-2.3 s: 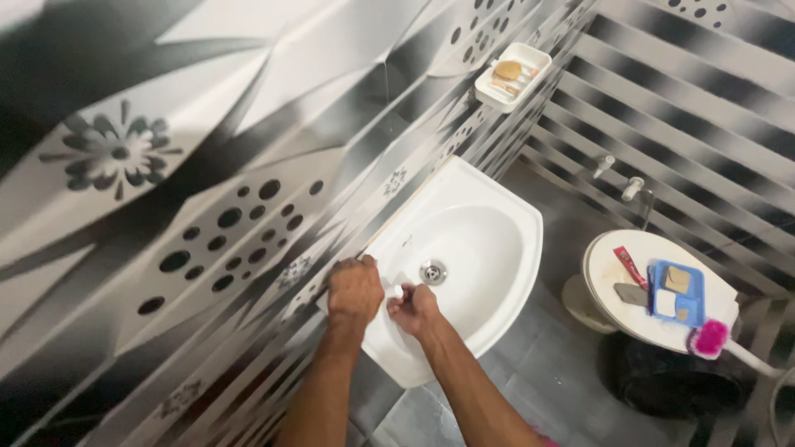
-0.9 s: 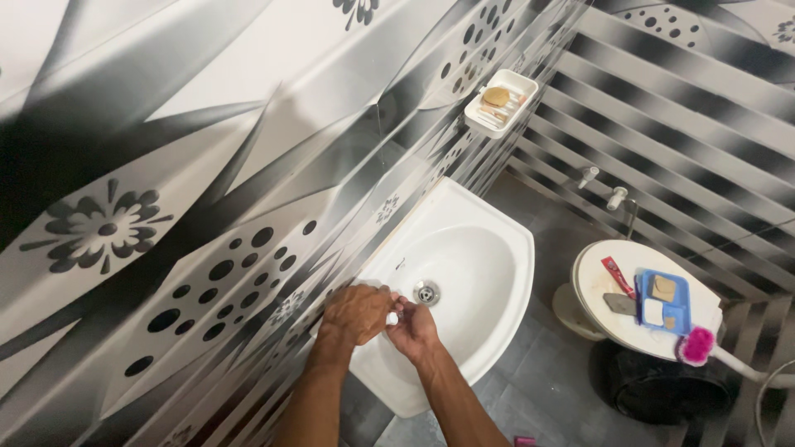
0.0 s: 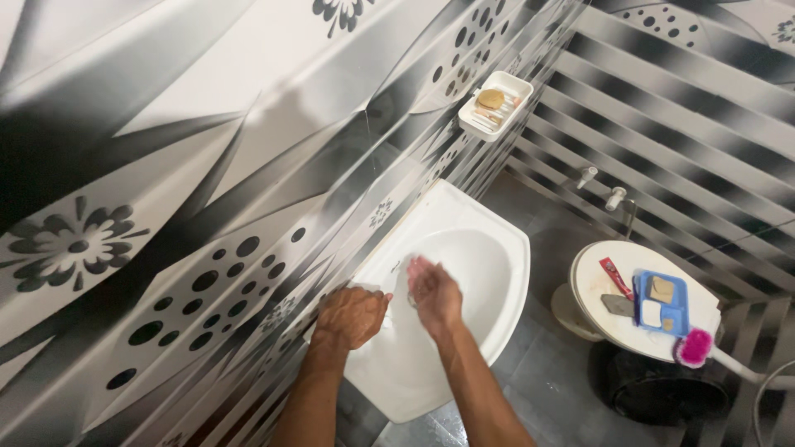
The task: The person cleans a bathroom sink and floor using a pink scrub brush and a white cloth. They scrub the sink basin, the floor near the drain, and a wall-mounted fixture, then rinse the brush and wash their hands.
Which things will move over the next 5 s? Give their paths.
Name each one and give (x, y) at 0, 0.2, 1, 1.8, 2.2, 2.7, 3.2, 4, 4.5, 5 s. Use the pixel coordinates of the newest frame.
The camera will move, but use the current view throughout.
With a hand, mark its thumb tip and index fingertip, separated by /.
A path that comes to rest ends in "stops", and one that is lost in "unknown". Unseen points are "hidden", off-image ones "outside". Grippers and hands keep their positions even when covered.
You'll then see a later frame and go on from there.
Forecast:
right hand: (437, 264)/(418, 260) (411, 286)/(399, 291) (397, 302)/(401, 299) (421, 218)/(432, 184) (484, 213)/(499, 220) (501, 268)/(526, 265) (460, 349)/(503, 349) (347, 372)/(360, 331) (467, 315)/(468, 280) (470, 328)/(466, 294)

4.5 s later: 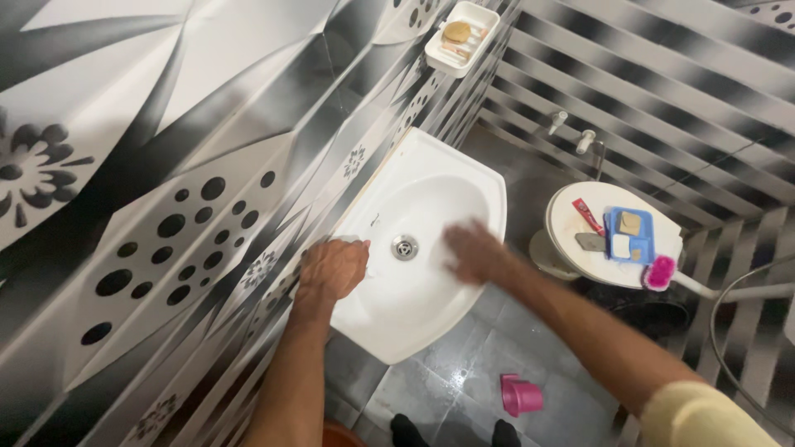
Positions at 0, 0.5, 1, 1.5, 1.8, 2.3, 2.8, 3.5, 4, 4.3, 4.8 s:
white plastic tap with knob: (361, 272) (361, 275) (361, 274) (363, 273) (364, 274) (362, 277) (363, 280) (361, 277) (357, 273) (358, 262) (332, 265)
left hand: (366, 244)/(354, 263) (366, 245)/(355, 262) (354, 230)/(347, 246) (357, 230)/(348, 247) (358, 231)/(350, 247) (357, 233)/(349, 249) (359, 236)/(351, 252) (357, 234)/(347, 251) (354, 234)/(344, 251) (346, 227)/(346, 234) (302, 328)/(301, 316)
right hand: (444, 265)/(445, 233) (449, 278)/(443, 247) (382, 264)/(385, 261) (392, 245)/(391, 254) (394, 248)/(395, 253) (396, 176)/(406, 157) (416, 152)/(436, 130) (484, 207)/(502, 216) (453, 279)/(474, 289) (410, 312)/(433, 324) (395, 349)/(417, 310)

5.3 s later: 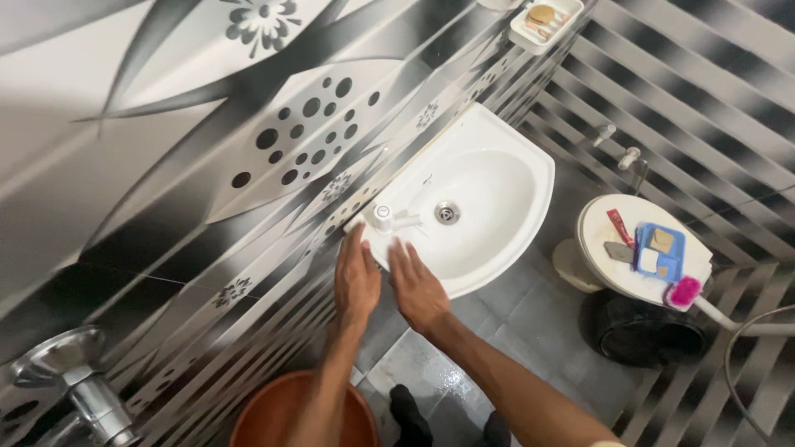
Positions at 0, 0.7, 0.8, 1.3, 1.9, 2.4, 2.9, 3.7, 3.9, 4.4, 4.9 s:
left hand: (367, 244)/(362, 225) (395, 226)/(375, 215) (394, 225)/(374, 214) (391, 226)/(372, 213) (433, 293)/(422, 261) (392, 250)/(358, 219) (397, 264)/(362, 218) (397, 263)/(361, 211) (397, 261)/(361, 209) (447, 300)/(432, 271) (481, 268)/(480, 242)
right hand: (394, 280)/(393, 246) (424, 212)/(417, 213) (421, 213)/(418, 213) (419, 226)/(417, 227) (446, 225)/(429, 223) (422, 213)/(414, 208) (429, 193)/(420, 194) (420, 211)/(415, 210) (414, 211)/(411, 208) (432, 256)/(427, 267) (518, 265)/(496, 237)

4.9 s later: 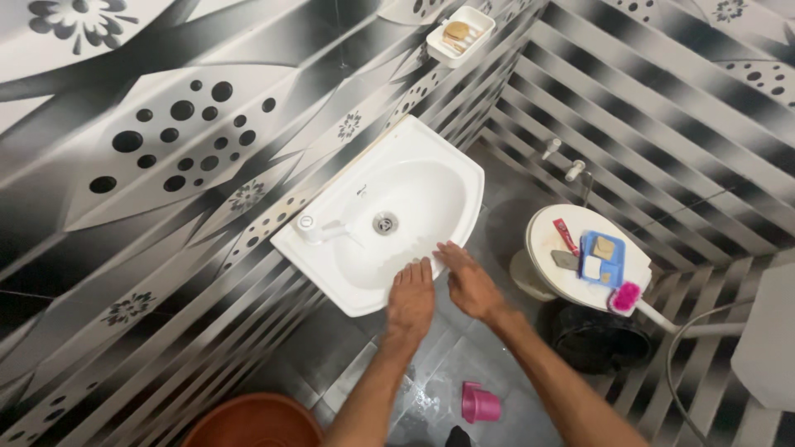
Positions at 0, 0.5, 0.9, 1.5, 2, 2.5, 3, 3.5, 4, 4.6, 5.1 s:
left hand: (425, 285)/(423, 259) (404, 318)/(392, 285) (391, 314)/(383, 286) (391, 302)/(393, 280) (401, 296)/(409, 271) (414, 294)/(412, 275) (411, 296)/(409, 288) (402, 302)/(404, 294) (401, 299)/(402, 287) (419, 242)/(417, 236) (355, 219)/(355, 223)
right hand: (459, 281)/(438, 254) (412, 255)/(401, 248) (353, 227)/(351, 221) (400, 253)/(393, 266) (464, 230)/(476, 203) (411, 263)/(423, 243) (356, 233)/(349, 231) (357, 228)/(359, 221) (365, 230)/(366, 230) (448, 225)/(450, 214) (451, 226)/(450, 206)

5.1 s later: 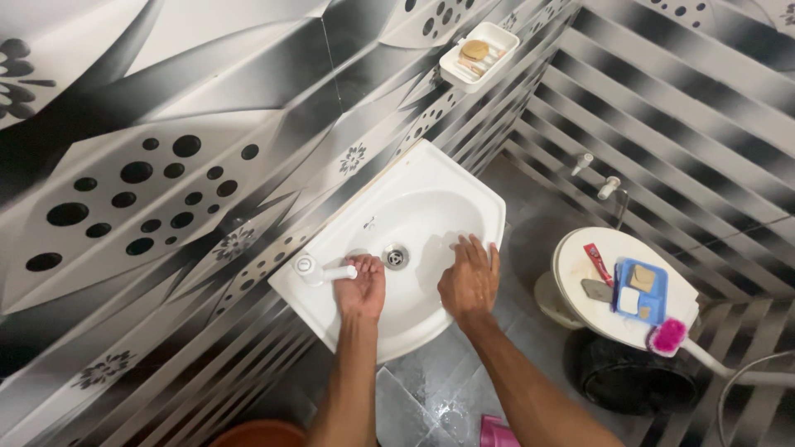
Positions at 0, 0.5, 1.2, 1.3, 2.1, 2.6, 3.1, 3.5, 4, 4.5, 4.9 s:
left hand: (350, 259)/(350, 263) (379, 231)/(378, 239) (369, 269)/(378, 264) (361, 273)/(363, 273) (373, 232)/(377, 242) (396, 244)/(416, 238) (358, 250)/(357, 257) (365, 249)/(360, 257) (456, 198)/(438, 173) (487, 254)/(489, 240) (365, 261)/(377, 253)
right hand: (455, 269)/(454, 247) (456, 270)/(453, 250) (456, 269)/(453, 251) (456, 269)/(453, 251) (459, 269)/(454, 254) (460, 269)/(455, 254) (461, 265)/(455, 252) (461, 267)/(455, 254) (461, 272)/(453, 253) (451, 257)/(458, 243) (461, 263)/(453, 266)

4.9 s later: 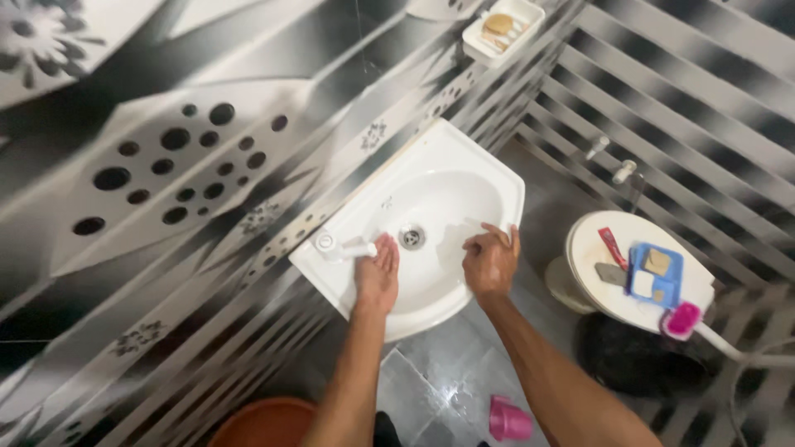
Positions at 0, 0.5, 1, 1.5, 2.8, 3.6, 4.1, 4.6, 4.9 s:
left hand: (378, 244)/(390, 236) (364, 242)/(368, 247) (449, 294)/(452, 276) (419, 321)/(428, 291) (345, 303)/(311, 270) (335, 287)/(305, 255) (338, 284)/(309, 254) (425, 307)/(417, 290) (472, 277)/(464, 248)
right hand: (476, 246)/(467, 250) (476, 247)/(466, 252) (486, 245)/(467, 237) (472, 240)/(464, 234) (378, 271)/(365, 266) (368, 226)/(366, 224) (376, 228)/(380, 226) (428, 304)/(421, 294) (479, 250)/(475, 234)

